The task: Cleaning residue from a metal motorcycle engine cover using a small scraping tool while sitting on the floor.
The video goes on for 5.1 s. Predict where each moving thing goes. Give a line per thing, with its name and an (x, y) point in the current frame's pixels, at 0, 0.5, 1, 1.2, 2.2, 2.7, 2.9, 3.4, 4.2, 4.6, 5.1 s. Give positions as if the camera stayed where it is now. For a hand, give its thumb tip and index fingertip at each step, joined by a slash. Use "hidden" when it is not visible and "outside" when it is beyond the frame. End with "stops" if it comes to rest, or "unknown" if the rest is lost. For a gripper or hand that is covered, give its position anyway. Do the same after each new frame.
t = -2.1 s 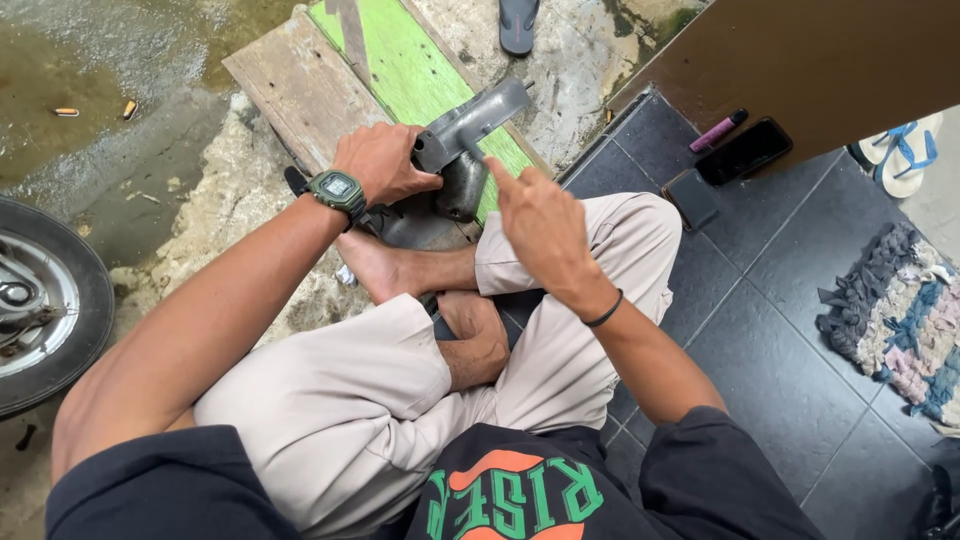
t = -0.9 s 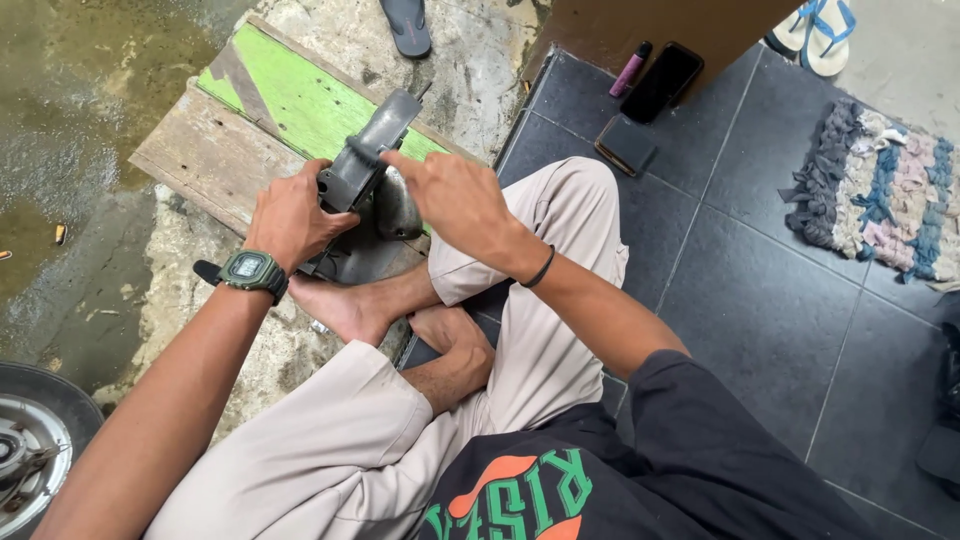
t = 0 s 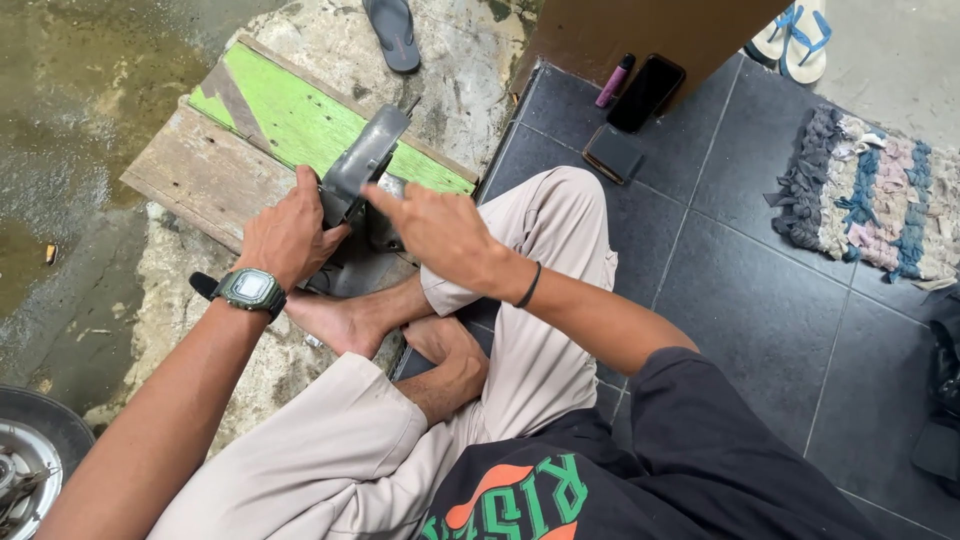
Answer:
small black-handled scraping tool: (358, 193) (370, 170) (366, 174) (371, 171) (377, 175) (379, 166) (369, 181) (374, 174) (364, 184) (362, 178) (377, 165)
right hand: (391, 197)/(368, 188) (399, 188)/(380, 173) (401, 193)/(380, 175) (402, 189)/(386, 179) (405, 181)/(388, 171) (407, 179)/(390, 170) (400, 184)/(379, 171) (407, 185)/(386, 176) (395, 194)/(373, 176) (392, 187)/(374, 178) (398, 178)/(390, 171)

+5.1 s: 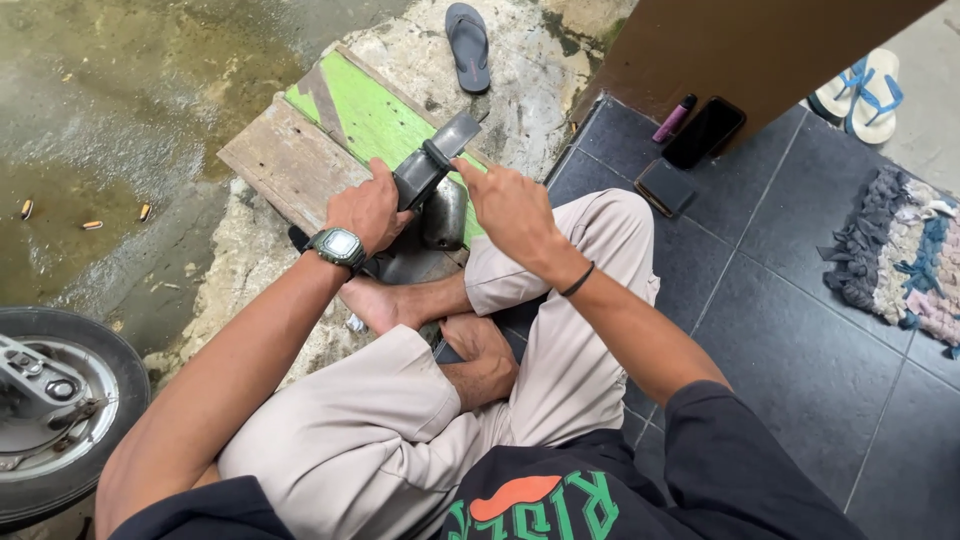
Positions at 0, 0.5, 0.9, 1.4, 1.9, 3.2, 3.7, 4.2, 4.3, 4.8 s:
small black-handled scraping tool: (449, 162) (445, 166) (435, 177) (432, 185) (436, 184) (440, 177) (436, 177) (448, 163) (439, 175) (430, 190)
right hand: (466, 175)/(458, 170) (472, 182)/(453, 172) (464, 186)/(444, 176) (461, 194)/(443, 182) (469, 196)/(447, 181) (467, 190)/(454, 184) (463, 190)/(452, 184) (477, 177)/(459, 162) (471, 192)/(452, 177) (456, 196)/(445, 192)

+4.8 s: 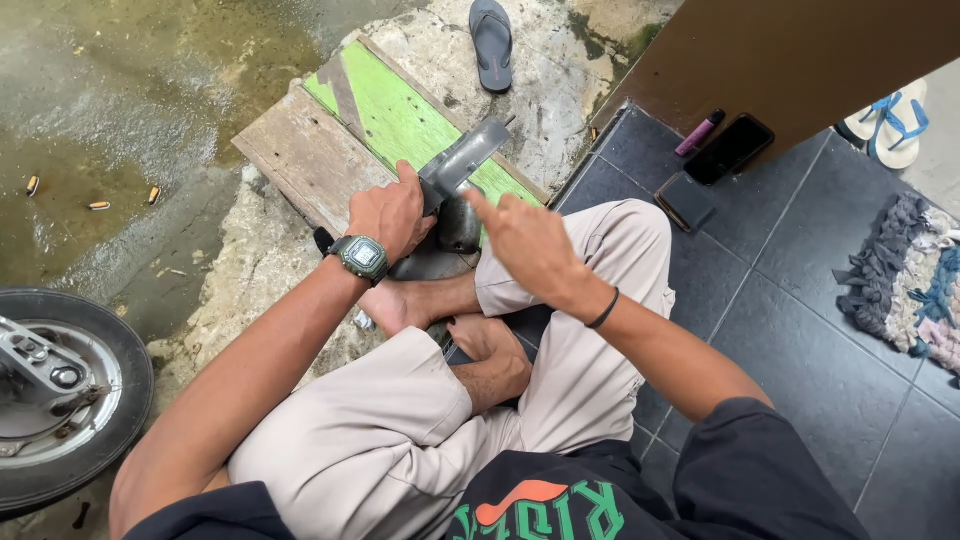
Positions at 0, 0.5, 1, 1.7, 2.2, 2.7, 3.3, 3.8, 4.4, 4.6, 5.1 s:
small black-handled scraping tool: (456, 197) (455, 193) (457, 189) (469, 177) (469, 182) (477, 179) (464, 200) (467, 196) (476, 182) (465, 197) (464, 202)
right hand: (483, 205)/(471, 199) (484, 205)/(469, 195) (488, 207)/(469, 193) (494, 191)/(478, 175) (497, 204)/(482, 190) (505, 202)/(484, 183) (496, 218)/(475, 201) (493, 214)/(476, 200) (501, 193)/(483, 178) (494, 212)/(476, 196) (492, 218)/(474, 201)

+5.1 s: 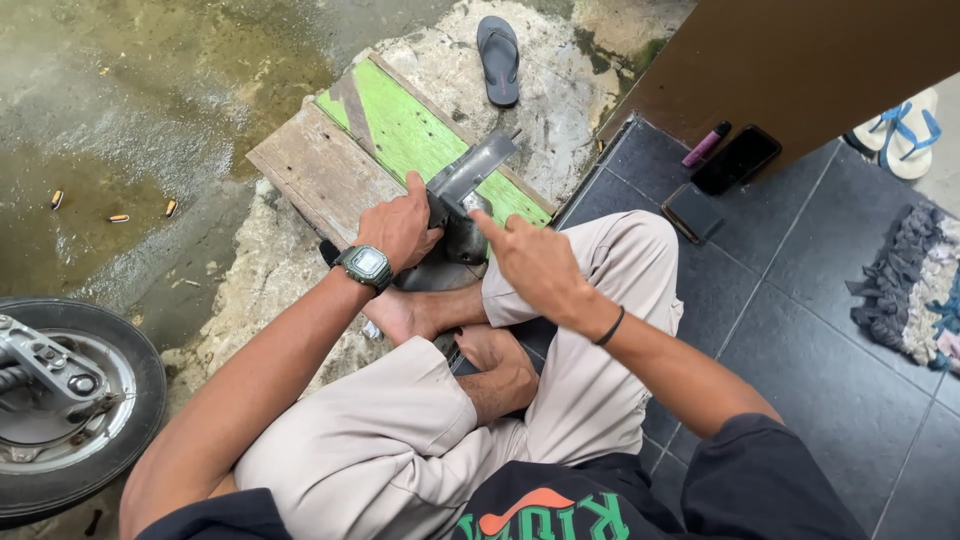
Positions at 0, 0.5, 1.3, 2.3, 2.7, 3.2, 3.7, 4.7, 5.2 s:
small black-handled scraping tool: (466, 214) (465, 212) (477, 196) (474, 199) (466, 209) (471, 205) (462, 216) (470, 208) (464, 216)
right hand: (494, 230)/(477, 214) (494, 228)/(475, 214) (503, 212)/(482, 196) (497, 211)/(484, 206) (484, 219)/(476, 216) (494, 216)/(481, 210) (491, 231)/(468, 212) (499, 223)/(477, 209) (494, 231)/(475, 215)

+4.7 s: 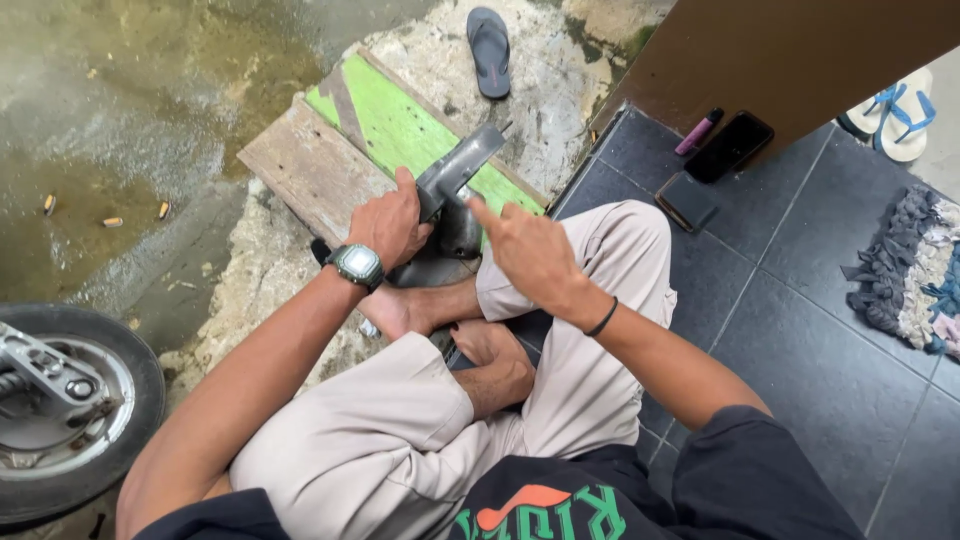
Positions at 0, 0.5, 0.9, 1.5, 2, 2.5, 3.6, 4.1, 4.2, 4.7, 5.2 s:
small black-handled scraping tool: (462, 204) (456, 213) (475, 186) (459, 207) (463, 202) (456, 210) (466, 196) (468, 194) (459, 205) (455, 215) (457, 213)
right hand: (491, 219)/(469, 205) (487, 227)/(467, 211) (504, 201)/(488, 188) (486, 217)/(471, 210) (492, 215)/(471, 207) (487, 221)/(470, 217) (494, 208)/(476, 200) (486, 203)/(480, 203) (481, 217)/(469, 212) (480, 230)/(465, 214) (482, 229)/(468, 216)

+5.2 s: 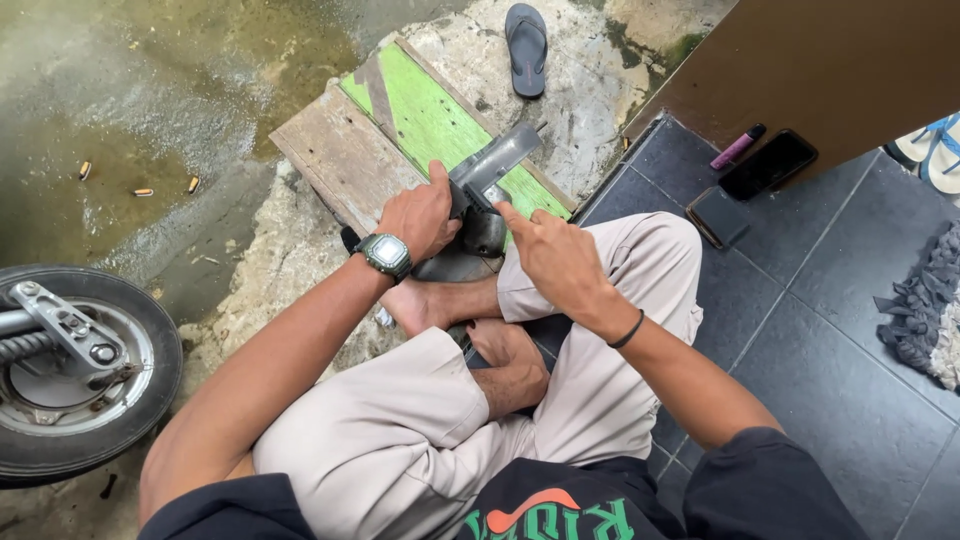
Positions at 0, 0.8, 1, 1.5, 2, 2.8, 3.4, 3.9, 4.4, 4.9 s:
small black-handled scraping tool: (489, 207) (499, 198) (489, 211) (493, 204) (488, 204) (548, 143) (540, 151) (523, 155) stops
left hand: (453, 222)/(430, 165) (453, 224)/(429, 168) (453, 224)/(430, 167) (453, 223)/(430, 165) (453, 220)/(430, 163) (470, 213)/(438, 189) (467, 219)/(447, 190) (477, 219)/(456, 193) (472, 215)/(453, 192) (488, 213)/(460, 190)
right hand: (513, 225)/(499, 211) (521, 218)/(504, 202) (515, 233)/(499, 216) (520, 228)/(500, 205) (510, 224)/(500, 211) (542, 123)/(561, 149) (501, 151)/(535, 162) (479, 191)/(521, 176) (489, 162)/(530, 151) (490, 175)/(527, 164)

